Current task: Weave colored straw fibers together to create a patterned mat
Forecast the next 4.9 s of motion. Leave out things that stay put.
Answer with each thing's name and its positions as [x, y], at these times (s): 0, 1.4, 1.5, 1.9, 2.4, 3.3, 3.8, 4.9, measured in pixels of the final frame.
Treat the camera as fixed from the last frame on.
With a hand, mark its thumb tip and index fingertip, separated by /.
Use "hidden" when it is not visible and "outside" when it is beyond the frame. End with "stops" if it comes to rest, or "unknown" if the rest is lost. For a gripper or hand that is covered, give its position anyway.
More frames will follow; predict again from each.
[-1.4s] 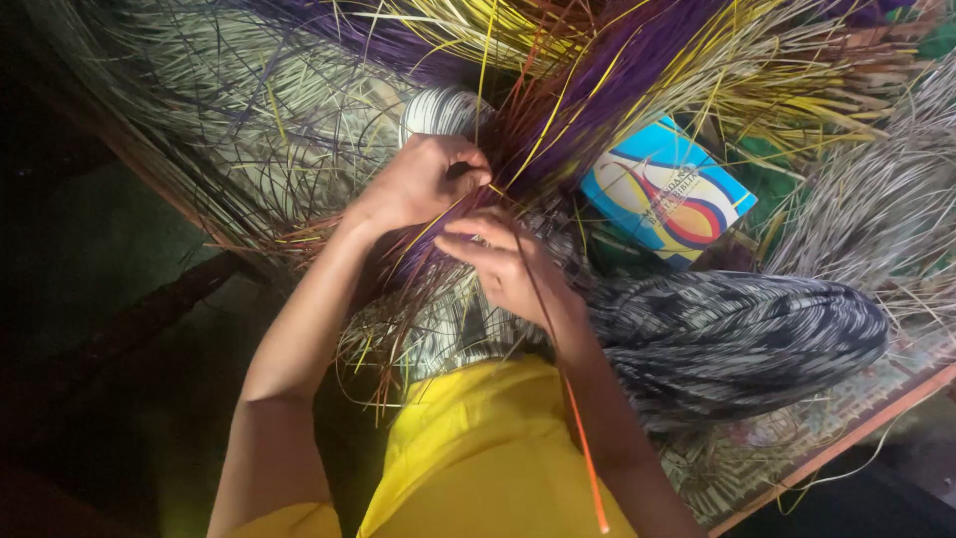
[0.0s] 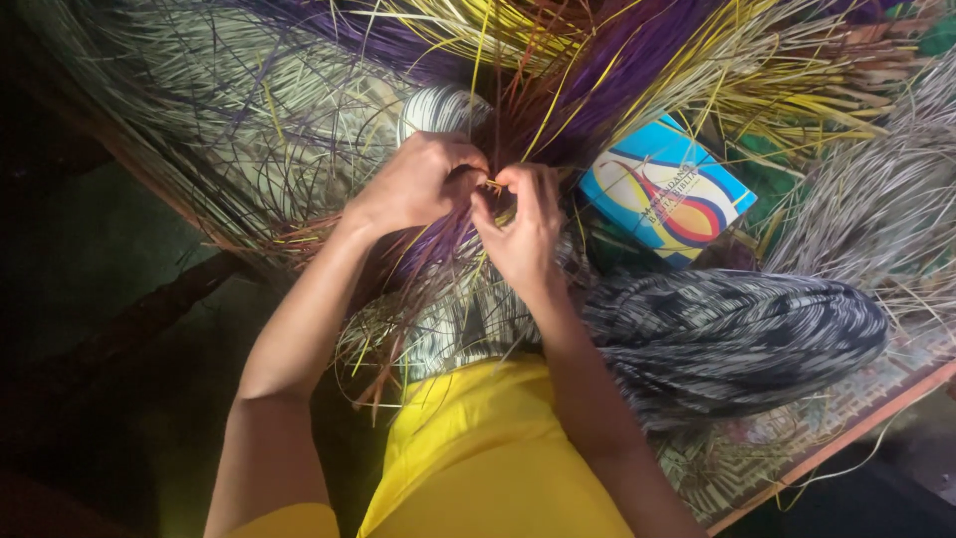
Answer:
right hand: [479, 196]/[501, 183] [495, 185]/[496, 173] [495, 188]/[493, 168] [494, 192]/[489, 170] [492, 190]/[499, 170] [488, 196]/[466, 197] [511, 180]/[505, 178] [494, 183]/[499, 173]

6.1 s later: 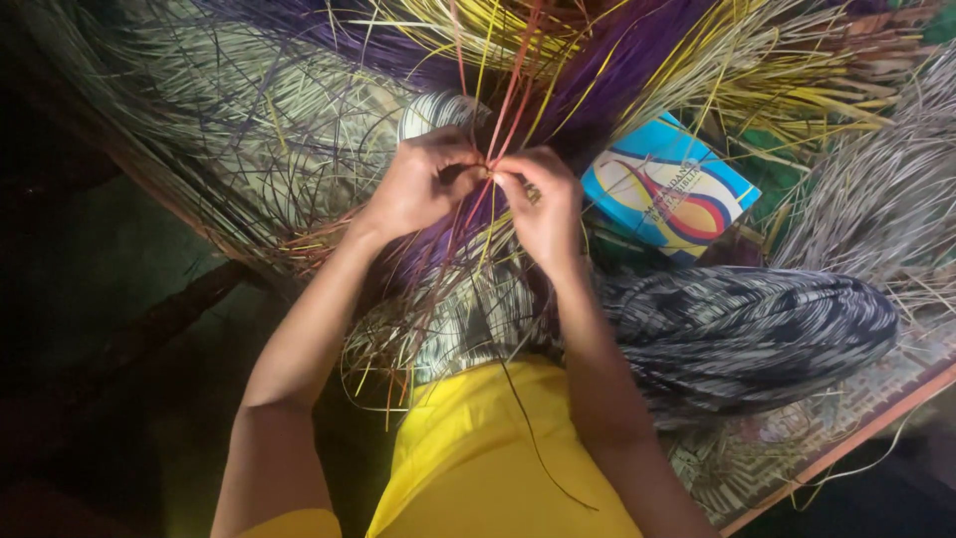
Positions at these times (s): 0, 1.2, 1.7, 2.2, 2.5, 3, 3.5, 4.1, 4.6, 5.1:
red and yellow woven straw piece: [488, 169] [487, 165] [485, 166] [487, 160] [490, 167] [493, 175] [485, 155] [492, 154] [487, 181] [483, 188]
left hand: [486, 175]/[478, 178] [494, 170]/[483, 164] [485, 176]/[481, 173] [494, 185]/[484, 178] [489, 172]/[488, 165] [497, 175]/[493, 172] [505, 189]/[480, 138] [497, 204]/[493, 142] [500, 213]/[472, 191] [497, 196]/[478, 182]
right hand: [495, 174]/[493, 170] [449, 261]/[437, 266] [479, 197]/[489, 175] [492, 158]/[488, 150] [506, 188]/[511, 174] [481, 218]/[477, 209] [484, 161]/[506, 128] [487, 173]/[489, 162] [494, 162]/[494, 193] [525, 213]/[538, 203]

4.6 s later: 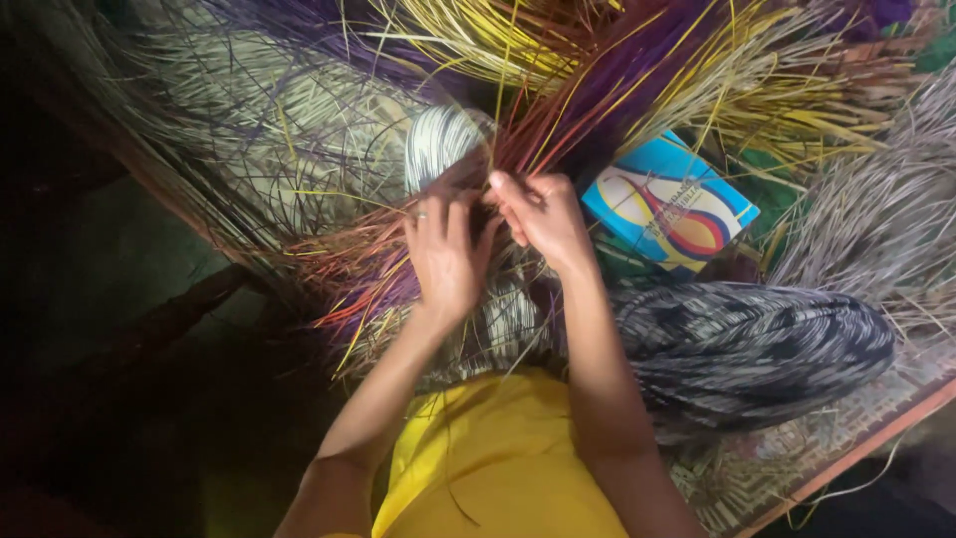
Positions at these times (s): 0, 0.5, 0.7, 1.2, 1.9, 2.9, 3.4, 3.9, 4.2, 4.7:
red and yellow woven straw piece: [487, 194] [483, 201] [492, 201] [505, 193] [512, 223] [503, 191] [505, 210] [526, 197] [504, 212] [468, 226]
left hand: [499, 226]/[472, 203] [496, 209]/[478, 195] [499, 213]/[481, 193] [513, 228]/[488, 206] [510, 245]/[512, 218] [516, 195]/[498, 160] [509, 210]/[497, 190] [527, 249]/[534, 231] [532, 227]/[509, 168] [437, 250]/[442, 242]
right hand: [495, 176]/[493, 206] [523, 226]/[536, 216] [512, 186]/[516, 195] [484, 207]/[493, 180] [623, 129]/[598, 139] [562, 170]/[607, 111] [506, 232]/[564, 183] [476, 203]/[485, 189] [587, 93]/[573, 125] [641, 61]/[612, 94]

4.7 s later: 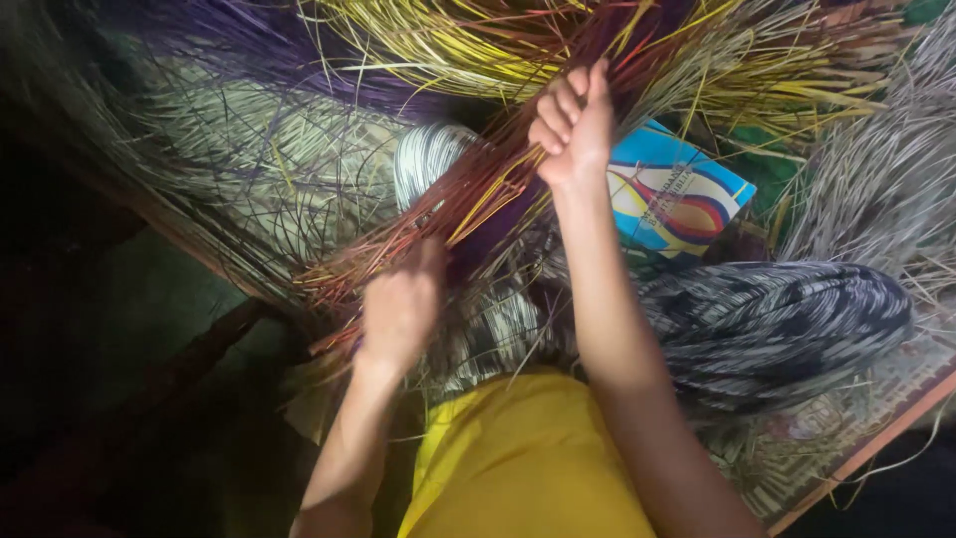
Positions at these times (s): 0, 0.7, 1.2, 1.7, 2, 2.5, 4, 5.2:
red and yellow woven straw piece: [456, 236] [475, 186] [494, 199] [498, 203] [501, 208] [504, 208] [502, 194] [502, 194]
single yellow straw strand: hidden hidden hidden hidden hidden hidden [521, 195] [410, 190]
left hand: [429, 262]/[433, 255] [474, 199]/[463, 168] [492, 212]/[480, 200] [487, 216]/[483, 209] [487, 211]/[479, 210] [490, 210]/[483, 203] [467, 180]/[479, 170] [269, 179]/[270, 167]
right hand: [605, 58]/[580, 94] [538, 104]/[534, 85] [505, 200]/[508, 186] [503, 197]/[507, 187] [506, 199]/[504, 195] [620, 159]/[617, 165] [575, 213]/[569, 208] [691, 204]/[714, 145]

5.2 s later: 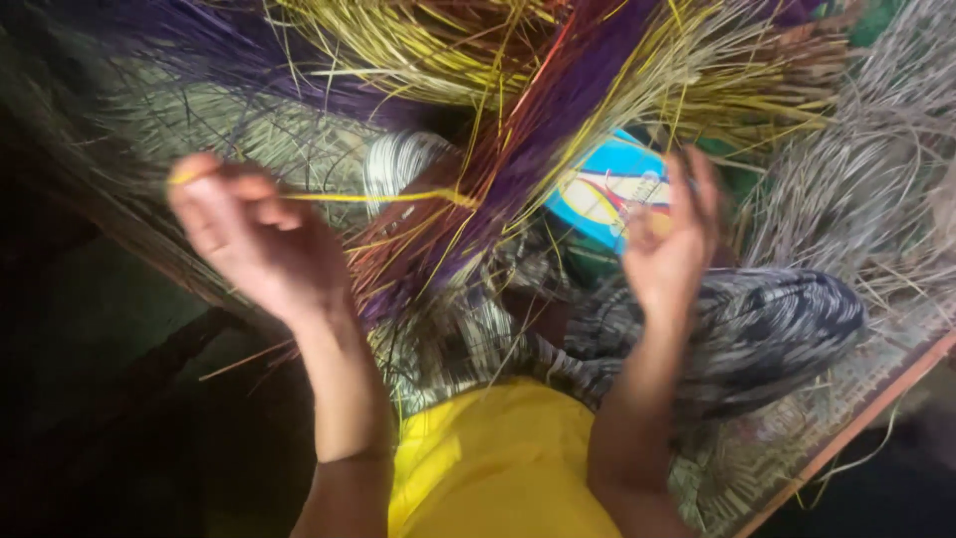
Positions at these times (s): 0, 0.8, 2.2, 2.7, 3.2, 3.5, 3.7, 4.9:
single yellow straw strand: [366, 197] [441, 171] [572, 193] [532, 206] [523, 217] [474, 211] [503, 233] [476, 205]
left hand: [214, 185]/[215, 173] [292, 195]/[291, 225] [581, 218]/[581, 213] [539, 225]/[536, 215] [542, 227]/[552, 230] [487, 236]/[495, 238] [485, 264]/[482, 274] [447, 201]/[448, 199]
right hand: [651, 213]/[670, 156] [465, 221]/[454, 193] [633, 225]/[640, 207] [552, 245]/[541, 229] [559, 218]/[552, 219] [552, 239]/[563, 222] [504, 232]/[499, 196] [554, 233]/[551, 226]

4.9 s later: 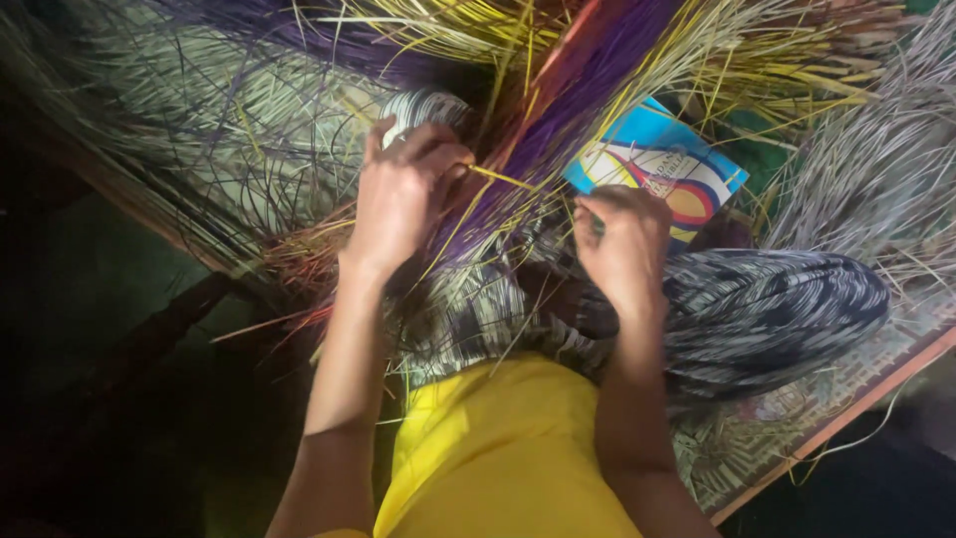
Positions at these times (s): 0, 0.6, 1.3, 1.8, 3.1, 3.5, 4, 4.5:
left hand: [470, 172]/[472, 170] [474, 165]/[471, 160] [470, 169]/[487, 163] [467, 151]/[482, 158] [469, 161]/[482, 161] [469, 174]/[479, 172] [471, 174]/[477, 169] [465, 181]/[474, 170]
right hand: [581, 211]/[577, 203] [494, 187]/[494, 181] [500, 179]/[490, 172] [475, 181]/[483, 181] [458, 176]/[458, 176] [482, 164]/[485, 156] [485, 172]/[491, 157] [471, 190]/[451, 195]

